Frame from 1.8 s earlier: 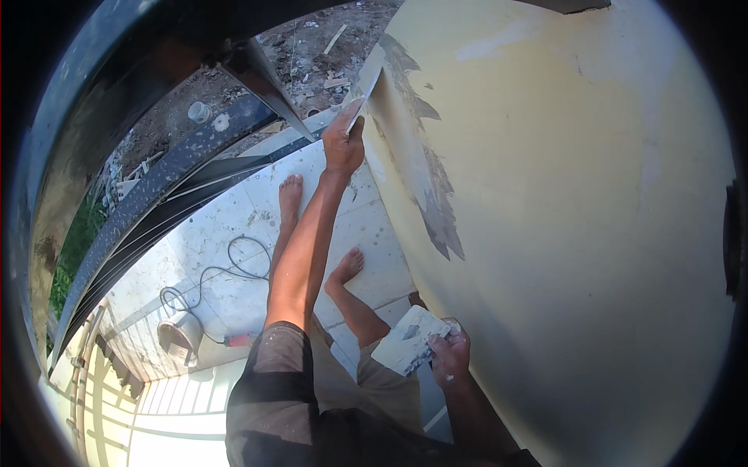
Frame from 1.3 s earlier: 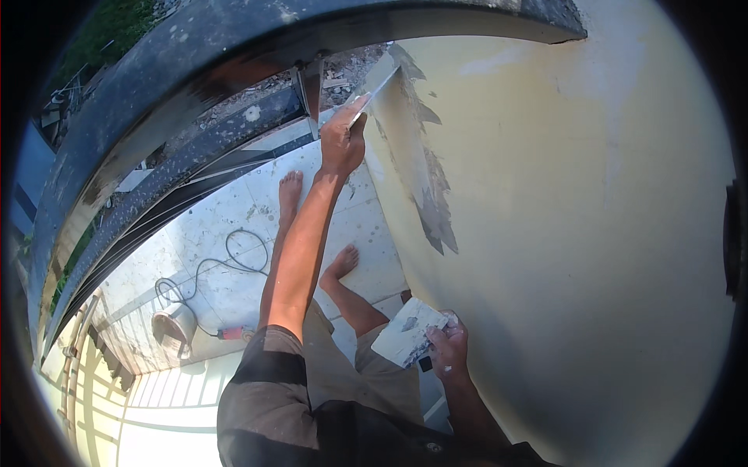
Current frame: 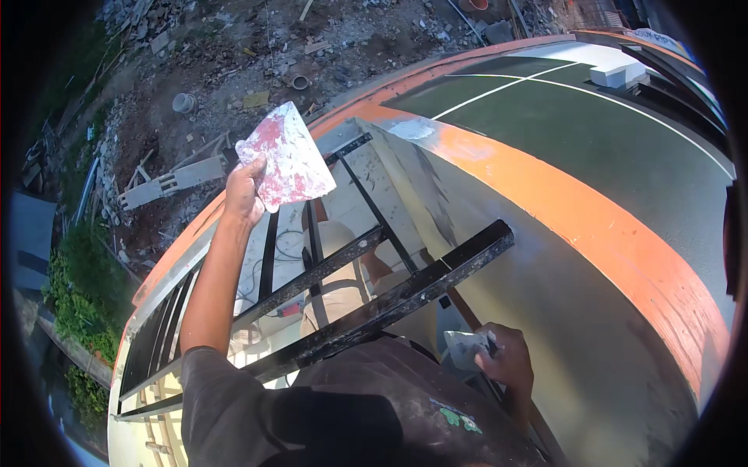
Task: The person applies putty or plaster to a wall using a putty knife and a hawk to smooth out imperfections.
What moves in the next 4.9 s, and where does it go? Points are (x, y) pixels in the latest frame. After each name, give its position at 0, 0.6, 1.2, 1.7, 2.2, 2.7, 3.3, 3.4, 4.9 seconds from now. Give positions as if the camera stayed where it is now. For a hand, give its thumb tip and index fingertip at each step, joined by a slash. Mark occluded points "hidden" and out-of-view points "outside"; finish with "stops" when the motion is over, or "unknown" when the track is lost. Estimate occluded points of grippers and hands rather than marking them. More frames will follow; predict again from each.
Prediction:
red plaster-smeared plastic scraper: (286, 158) (265, 195) (267, 228) (264, 231) (263, 237) (261, 244) (257, 245) stops
rectangular metal putty knife: (469, 349) (392, 86) (422, 129) (421, 126) (420, 125) (418, 115) (418, 123) (418, 122) (429, 116)
left hand: (262, 154)/(270, 147) (243, 197)/(249, 191) (250, 229)/(255, 224) (246, 233)/(250, 229) (244, 238)/(249, 237) (242, 244)/(246, 243) (239, 246)/(244, 247) stops
right hand: (480, 349)/(481, 337) (372, 81)/(376, 72) (415, 128)/(414, 120) (412, 126)/(412, 118) (412, 123)/(411, 116) (408, 110)/(410, 103) (409, 120)/(407, 111) (408, 119)/(407, 109) (418, 112)/(416, 102)

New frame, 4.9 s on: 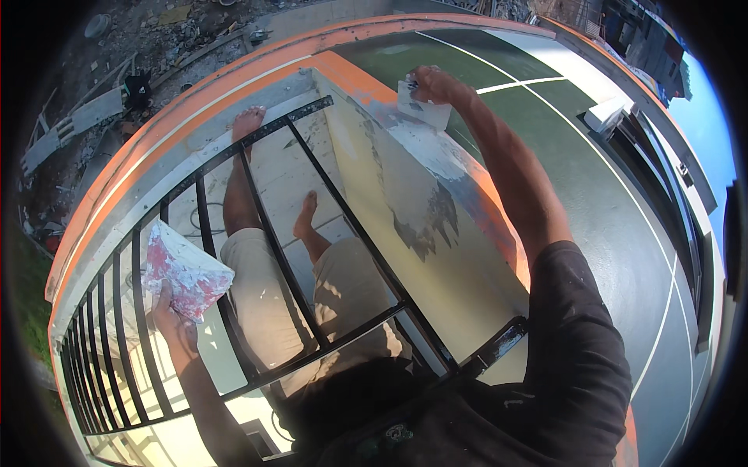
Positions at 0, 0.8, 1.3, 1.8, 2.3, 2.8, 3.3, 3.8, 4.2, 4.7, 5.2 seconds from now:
red plaster-smeared plastic scraper: (183, 270) (178, 259) (128, 259) outside outside (404, 457) outside (415, 438) (431, 402) (404, 347) (401, 351)
rectangular metal putty knife: (423, 104) (409, 113) outside (535, 448) (396, 356) (386, 355) (412, 429) (426, 434) (450, 442) outside (587, 448)
left hand: (164, 281)/(166, 271) (156, 268)/(158, 252) (101, 289)/(101, 248) unknown
right hand: (412, 96)/(410, 79) (423, 110)/(410, 102) (532, 1)/outside (537, 455)/(572, 433) (401, 360)/(405, 346) (391, 360)/(391, 350) (412, 430)/(421, 422) (424, 435)/(431, 432) (447, 444)/(456, 439) outside (579, 447)/(588, 450)

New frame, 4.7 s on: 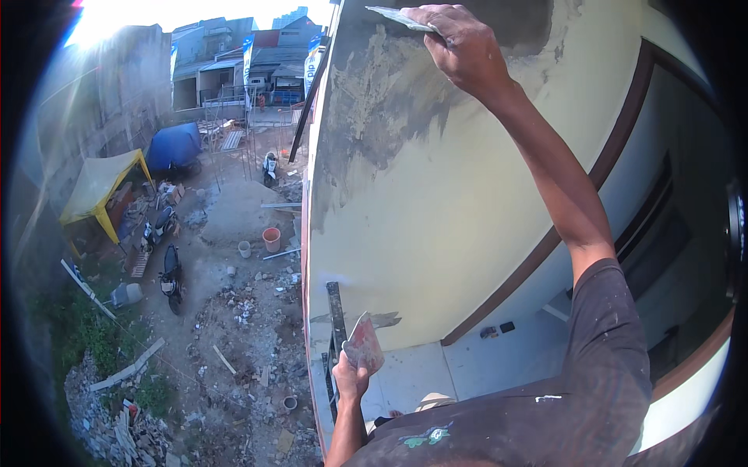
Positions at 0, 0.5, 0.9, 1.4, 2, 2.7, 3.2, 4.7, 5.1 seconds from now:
rectangular metal putty knife: (401, 18) (381, 74) (363, 92) (382, 97) (351, 96) (351, 73) (341, 114) (350, 146) (398, 236)
left hand: (362, 358)/(355, 349) (365, 361)/(358, 354) (366, 362)/(359, 354) (367, 362)/(360, 355) (368, 361)/(361, 354) (367, 360)/(360, 350) (367, 360)/(360, 352) (365, 361)/(359, 352) (339, 348)/(339, 335)
right hand: (431, 37)/(414, 18) (396, 80)/(381, 69) (383, 98)/(360, 83) (404, 97)/(379, 83) (373, 107)/(350, 96) (380, 85)/(364, 68) (360, 132)/(344, 115) (363, 154)/(351, 140) (406, 240)/(397, 232)

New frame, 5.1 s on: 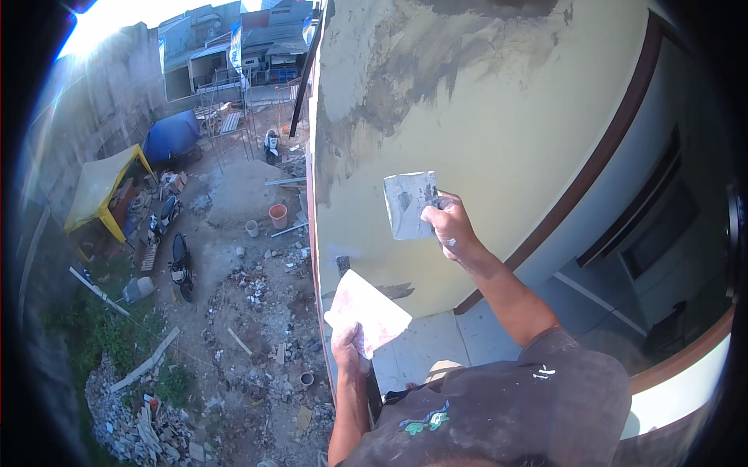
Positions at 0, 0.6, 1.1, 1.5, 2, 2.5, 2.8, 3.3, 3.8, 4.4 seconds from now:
red plaster-smeared plastic scraper: (366, 314) (378, 245) (378, 274) (375, 316) stops
rectangular metal putty knife: (411, 205) (443, 223) (428, 215) (357, 6) (367, 51) (352, 72) (356, 102) (362, 80) (348, 144) (350, 115)
left hand: (353, 325)/(352, 312) (363, 264)/(357, 239) (374, 294)/(376, 283) (372, 328)/(370, 322) stops
right hand: (420, 209)/(410, 201) (458, 233)/(450, 222) (448, 214)/(430, 204) (391, 13)/outside (392, 55)/(368, 40) (370, 77)/(352, 64) (378, 106)/(355, 95) (387, 94)/(364, 77) (367, 142)/(344, 131) (373, 126)/(346, 115)

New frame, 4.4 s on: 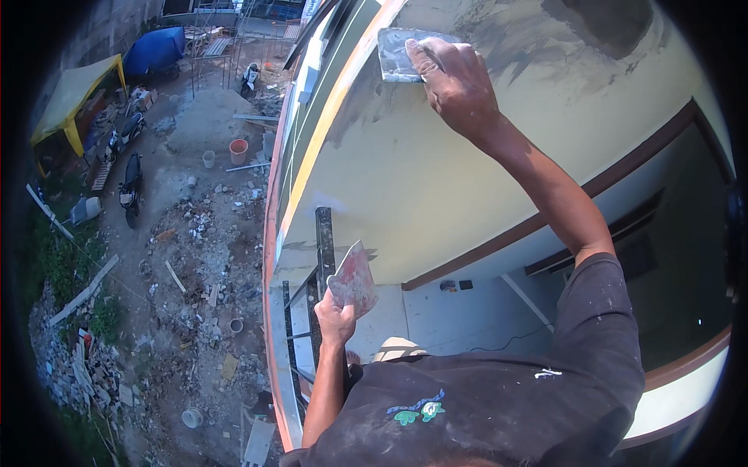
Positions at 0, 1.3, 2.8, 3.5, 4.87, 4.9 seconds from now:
red plaster-smeared plastic scraper: (353, 280) (359, 275) (426, 251) (394, 252) (368, 279) (367, 280)
rectangular metal putty knife: (411, 55) (340, 96) (441, 229) (510, 158) (500, 9) (494, 18)
left hand: (351, 294)/(347, 283) (356, 294)/(355, 278) (415, 252)/(420, 226) (380, 268)/(383, 256) (354, 298)/(358, 284) (354, 298)/(358, 284)
right hand: (430, 76)/(411, 53) (355, 90)/(354, 73) (456, 229)/(442, 216) (523, 169)/(515, 145) (524, 24)/(523, 3) (519, 32)/(516, 10)

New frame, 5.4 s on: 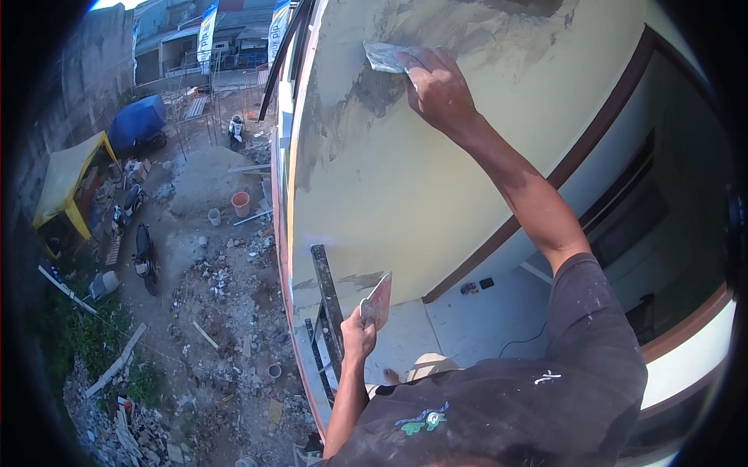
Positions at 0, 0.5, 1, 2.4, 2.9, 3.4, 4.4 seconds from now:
red plaster-smeared plastic scraper: (376, 302) (379, 300) (291, 266) (292, 5) (254, 149) (341, 239) (381, 295)
rectangular metal putty knife: (394, 57) (355, 94) (434, 171) (450, 230) (460, 195) (429, 148) outside
left hand: (370, 319)/(370, 309) (371, 317)/(371, 307) (283, 281)/(272, 264) outside (248, 188)/(216, 179) (326, 266)/(321, 259) (375, 304)/(370, 294)
right hand: (422, 60)/(407, 40) (371, 104)/(359, 93) (447, 182)/(445, 184) (458, 238)/(459, 244) (467, 203)/(458, 195) (446, 149)/(424, 130) outside

